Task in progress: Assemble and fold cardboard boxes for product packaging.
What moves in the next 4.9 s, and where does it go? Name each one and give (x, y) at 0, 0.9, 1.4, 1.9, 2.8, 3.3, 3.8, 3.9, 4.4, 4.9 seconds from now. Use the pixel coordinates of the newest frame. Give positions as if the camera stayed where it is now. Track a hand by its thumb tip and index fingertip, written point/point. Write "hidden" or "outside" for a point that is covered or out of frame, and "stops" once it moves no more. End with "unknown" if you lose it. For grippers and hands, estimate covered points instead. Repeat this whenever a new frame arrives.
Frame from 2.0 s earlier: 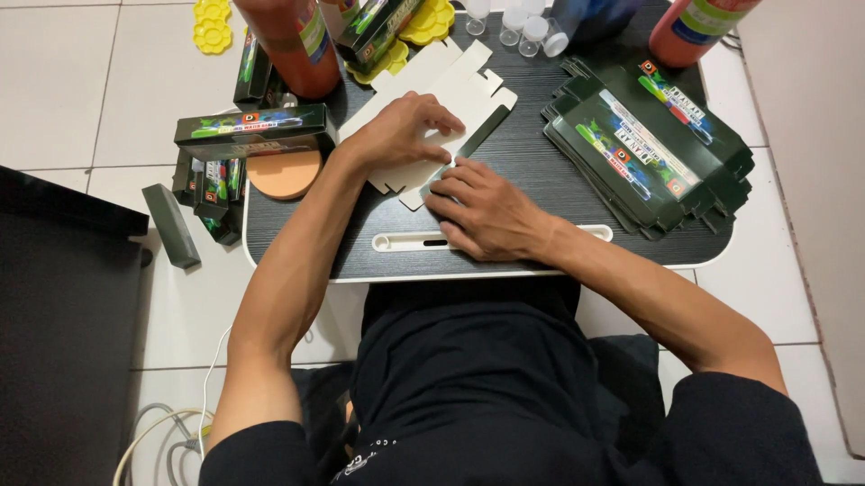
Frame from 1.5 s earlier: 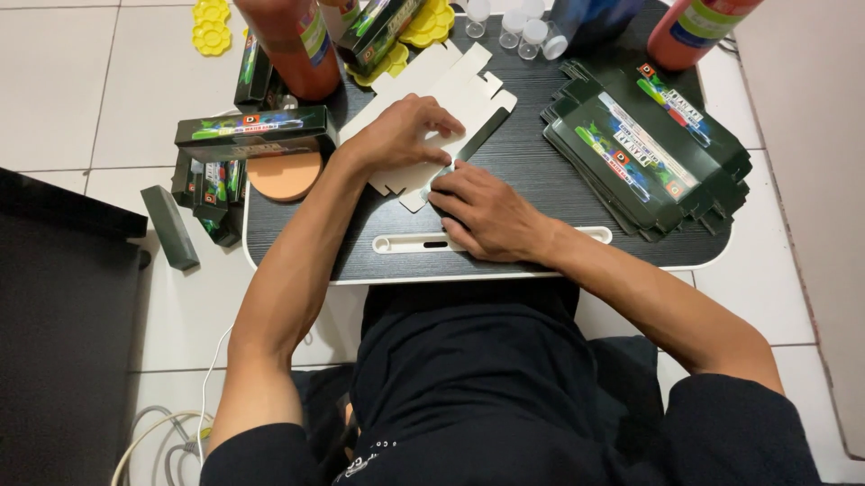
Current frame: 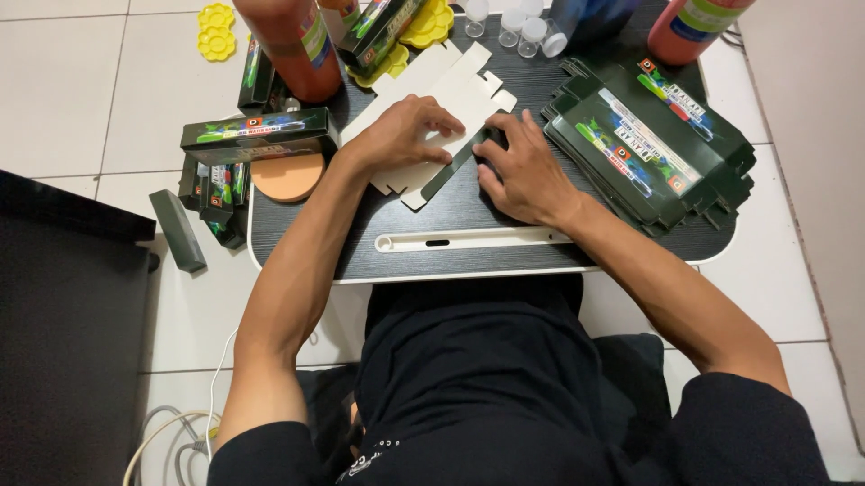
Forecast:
dark green printed carton blank with white inside: (439, 120) (435, 118) (432, 122) (446, 133) (427, 140) stops
left hand: (449, 161)/(463, 131) (476, 153)/(463, 137) (478, 166)/(462, 159) (471, 154)/(467, 142) (455, 138)/(457, 109) (450, 145)/(457, 128) (450, 151)/(455, 121) stops
right hand: (482, 169)/(479, 150) (488, 158)/(488, 129) (487, 151)/(494, 138) (492, 137)/(507, 102) (471, 157)/(471, 123) (471, 143)/(477, 124) (466, 123)/(478, 111) (467, 125)/(478, 113) (463, 133)/(474, 124) (450, 153)/(476, 118)

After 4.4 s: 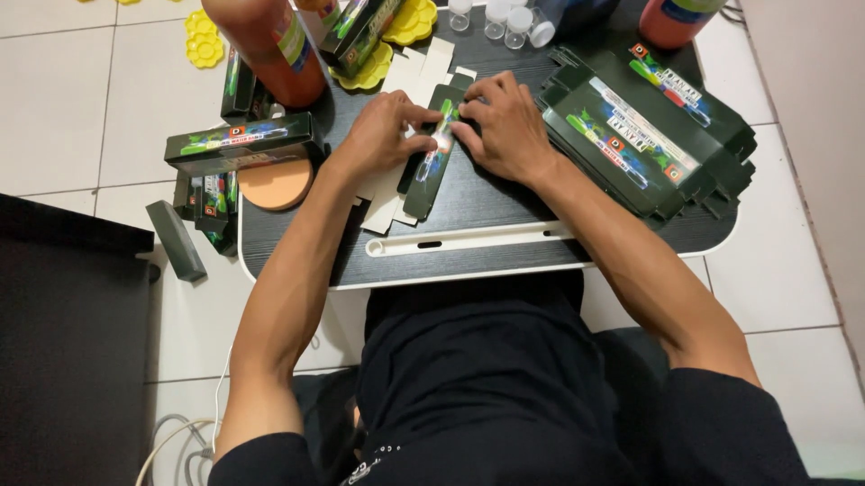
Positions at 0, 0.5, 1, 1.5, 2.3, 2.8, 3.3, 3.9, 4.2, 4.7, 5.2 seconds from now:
left hand: (437, 145)/(442, 113) (435, 148)/(441, 114) (432, 146)/(441, 113) (435, 149)/(443, 115) (435, 148)/(442, 114) (435, 148)/(442, 113) (440, 148)/(443, 115) (437, 147)/(443, 114) (438, 150)/(444, 116) (438, 150)/(444, 116) (452, 157)/(437, 90)
right hand: (450, 126)/(461, 117) (438, 148)/(463, 110) (424, 167)/(467, 115) (419, 180)/(463, 117) (417, 209)/(461, 104) (420, 190)/(464, 120) (433, 151)/(461, 103) (437, 151)/(463, 98) (424, 192)/(460, 110) (414, 211)/(457, 116) (425, 205)/(452, 103)

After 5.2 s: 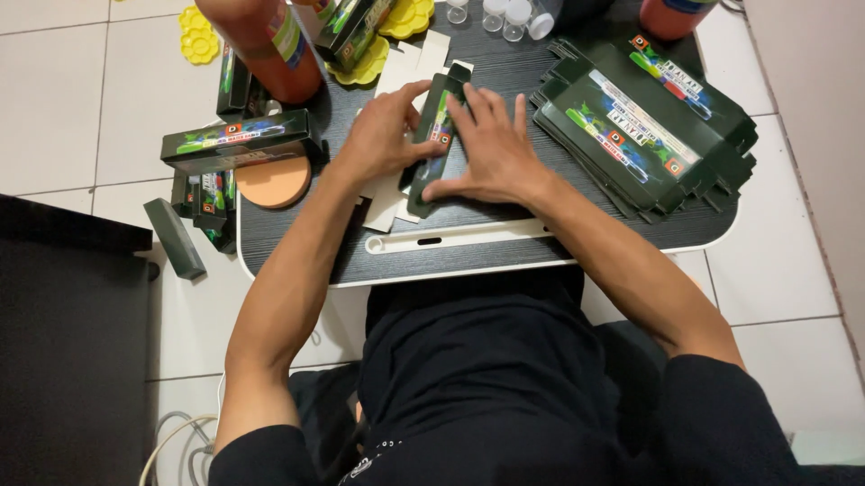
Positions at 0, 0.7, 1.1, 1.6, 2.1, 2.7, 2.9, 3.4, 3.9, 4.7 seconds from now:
left hand: (447, 151)/(431, 83) (432, 138)/(435, 135) (436, 138)/(412, 104) (433, 141)/(419, 98) (427, 132)/(418, 101) stops
right hand: (420, 200)/(446, 96) (470, 118)/(478, 61) (464, 121)/(476, 63) (450, 133)/(463, 103) (453, 130)/(461, 108) (448, 142)/(453, 114) (450, 150)/(457, 130) (441, 146)/(458, 132) (431, 159)/(459, 131) (406, 179)/(457, 130)

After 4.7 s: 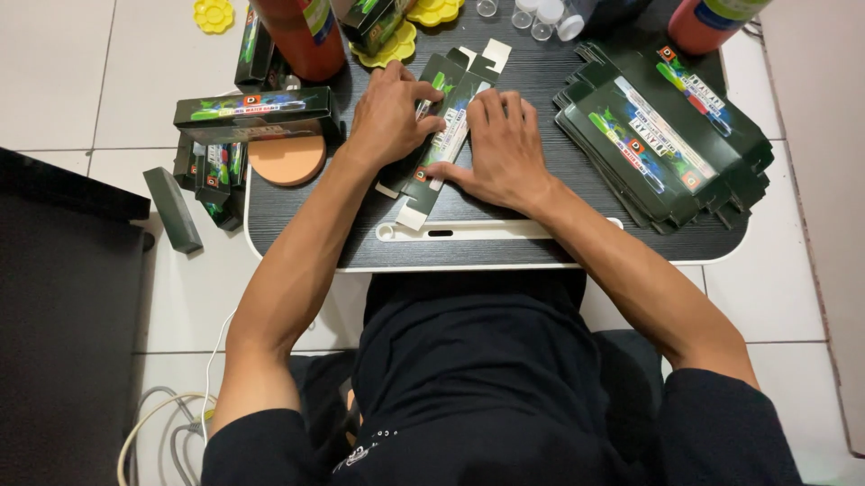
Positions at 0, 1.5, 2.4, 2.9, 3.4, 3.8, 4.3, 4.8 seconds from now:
dark green printed carton blank with white inside: (441, 131) (439, 130) (444, 126) (444, 127) (442, 128) (446, 128) (446, 129) (455, 92)
left hand: (446, 124)/(439, 96) (445, 125)/(436, 93) (445, 123)/(430, 95) (445, 124)/(431, 96) (444, 125)/(430, 96) (445, 116)/(427, 38) (453, 109)/(457, 59) (438, 118)/(399, 12)
right hand: (422, 170)/(477, 125) (432, 175)/(468, 127) (460, 125)/(476, 83) (458, 158)/(469, 138) (441, 203)/(466, 205) (499, 96)/(507, 119) (497, 152)/(509, 52) (518, 101)/(537, 56)

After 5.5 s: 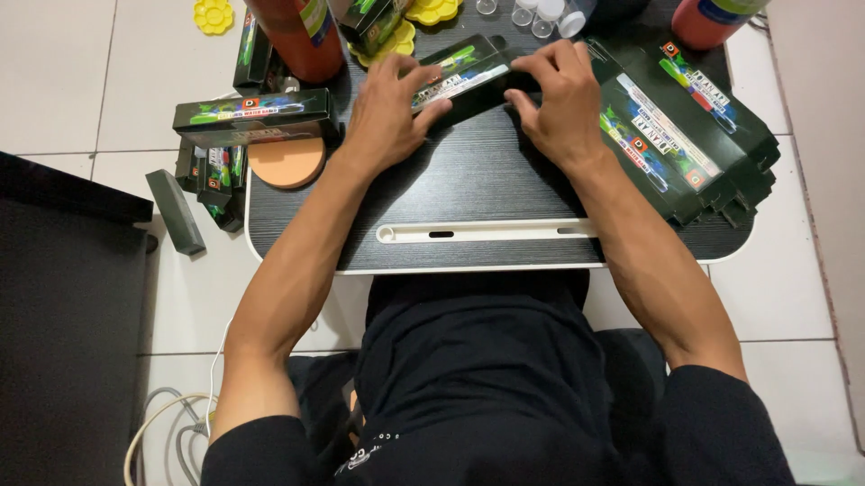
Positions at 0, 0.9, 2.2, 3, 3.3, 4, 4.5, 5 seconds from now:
dark green printed carton blank with white inside: (449, 86) (450, 118) (448, 119) (448, 119) (447, 118) (447, 120) (448, 117) (462, 138)
left hand: (448, 106)/(438, 71) (462, 120)/(464, 91) (459, 124)/(464, 98) (457, 123)/(462, 100) (457, 122)/(464, 98) (461, 124)/(464, 100) (458, 124)/(432, 54) (426, 87)/(397, 43)
right hand: (509, 92)/(517, 65) (495, 103)/(496, 80) (476, 136)/(479, 117) (438, 173)/(481, 125) (431, 186)/(480, 119) (460, 132)/(487, 74) (472, 115)/(485, 78) (481, 112)/(495, 76)

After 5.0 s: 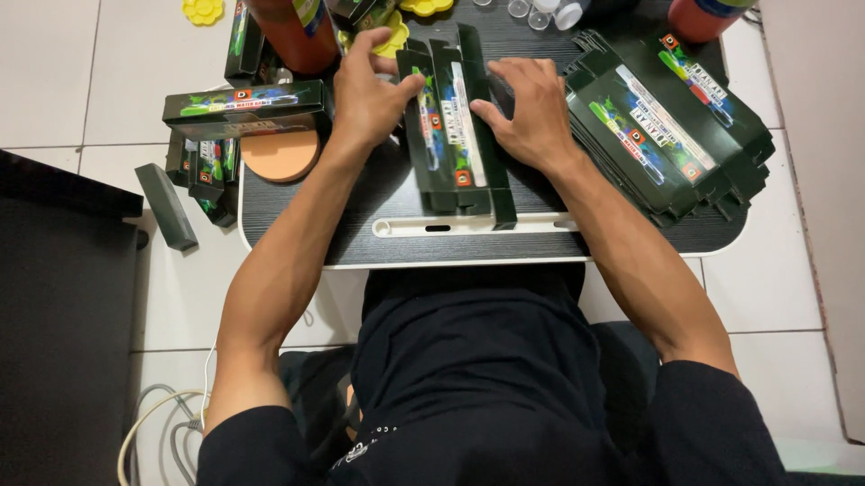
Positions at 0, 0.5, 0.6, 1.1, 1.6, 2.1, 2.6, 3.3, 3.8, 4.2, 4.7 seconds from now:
dark green printed carton blank with white inside: (456, 130) (469, 113) (476, 93) (462, 74) (454, 92) (452, 96) (449, 95) (490, 61) (512, 92) (487, 114) (464, 131)
left hand: (419, 77)/(389, 32) (419, 49)/(378, 16) (438, 50)/outside (460, 130)/(463, 113) (475, 133)/(463, 87) (436, 149)/(419, 92) (418, 150)/(409, 84) (446, 64)/(432, 38) (470, 89)/(474, 48) (476, 101)/(460, 55) (434, 57)/(436, 25)
right hand: (475, 104)/(488, 67) (481, 140)/(466, 79) (515, 84)/(501, 63) (527, 71)/(552, 9) (472, 135)/(488, 107) (488, 128)/(491, 99) (492, 130)/(501, 99) (551, 45)/outside (518, 68)/(545, 45) (500, 84)/(520, 49) (467, 106)/(485, 59)

